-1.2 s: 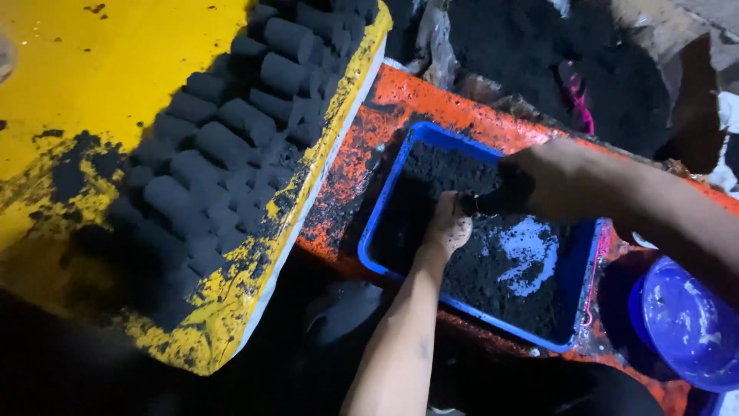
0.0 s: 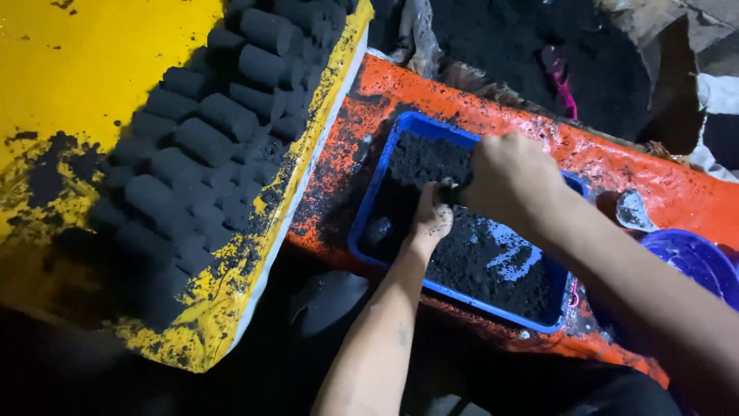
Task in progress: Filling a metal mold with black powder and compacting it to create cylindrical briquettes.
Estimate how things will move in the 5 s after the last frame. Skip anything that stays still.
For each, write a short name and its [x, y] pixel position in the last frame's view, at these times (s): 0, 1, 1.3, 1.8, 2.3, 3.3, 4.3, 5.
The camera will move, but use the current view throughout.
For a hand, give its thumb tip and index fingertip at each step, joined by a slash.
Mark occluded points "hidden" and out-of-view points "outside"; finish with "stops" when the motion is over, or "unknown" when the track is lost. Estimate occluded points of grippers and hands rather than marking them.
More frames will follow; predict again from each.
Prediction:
cylindrical metal mold with dark plunger: [449, 193] [546, 226] [535, 227] [511, 215] [519, 215] [516, 228] [523, 231] [569, 225]
black cylindrical briquette: hidden hidden hidden hidden hidden hidden [524, 165] [495, 169]
left hand: [448, 184]/[456, 200] [520, 200]/[504, 178] [532, 171]/[497, 165] [479, 163]/[505, 165] [504, 155]/[534, 166] [543, 196]/[519, 208] [554, 204]/[528, 215] [580, 222]/[538, 210]
right hand: [479, 196]/[488, 174] [600, 274]/[597, 267] [574, 285]/[564, 270] [553, 266]/[525, 295] [526, 282]/[514, 279] [506, 293]/[516, 312] [514, 274]/[514, 302] [554, 259]/[555, 251]

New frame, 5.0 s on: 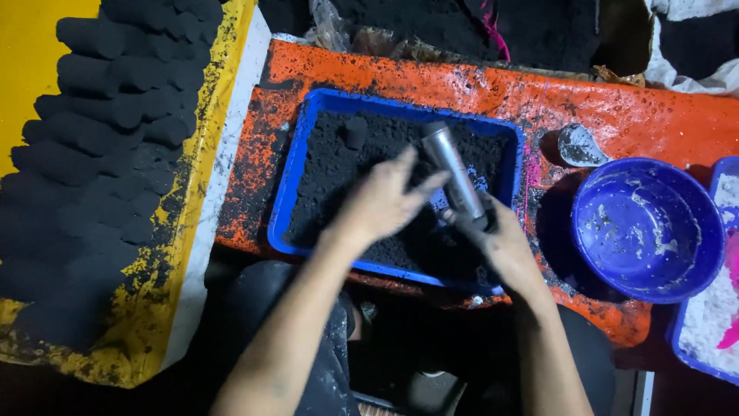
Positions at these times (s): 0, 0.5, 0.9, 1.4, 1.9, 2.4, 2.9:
cylindrical metal mold with dark plunger: [455, 176] [465, 170] [464, 170] [459, 179] [457, 190] stops
black cylindrical briquette: [354, 133] [348, 121] [345, 131] [272, 202] outside outside [23, 153]
left hand: [445, 170]/[425, 167] [358, 165]/[366, 123] [358, 150]/[336, 117] [310, 207]/[298, 179] outside outside [49, 170]/outside
right hand: [441, 216]/[453, 207] [448, 204]/[462, 210] [446, 206]/[461, 214] [445, 213]/[459, 214] [448, 224]/[459, 220] [455, 227]/[466, 217] [454, 228]/[466, 219]

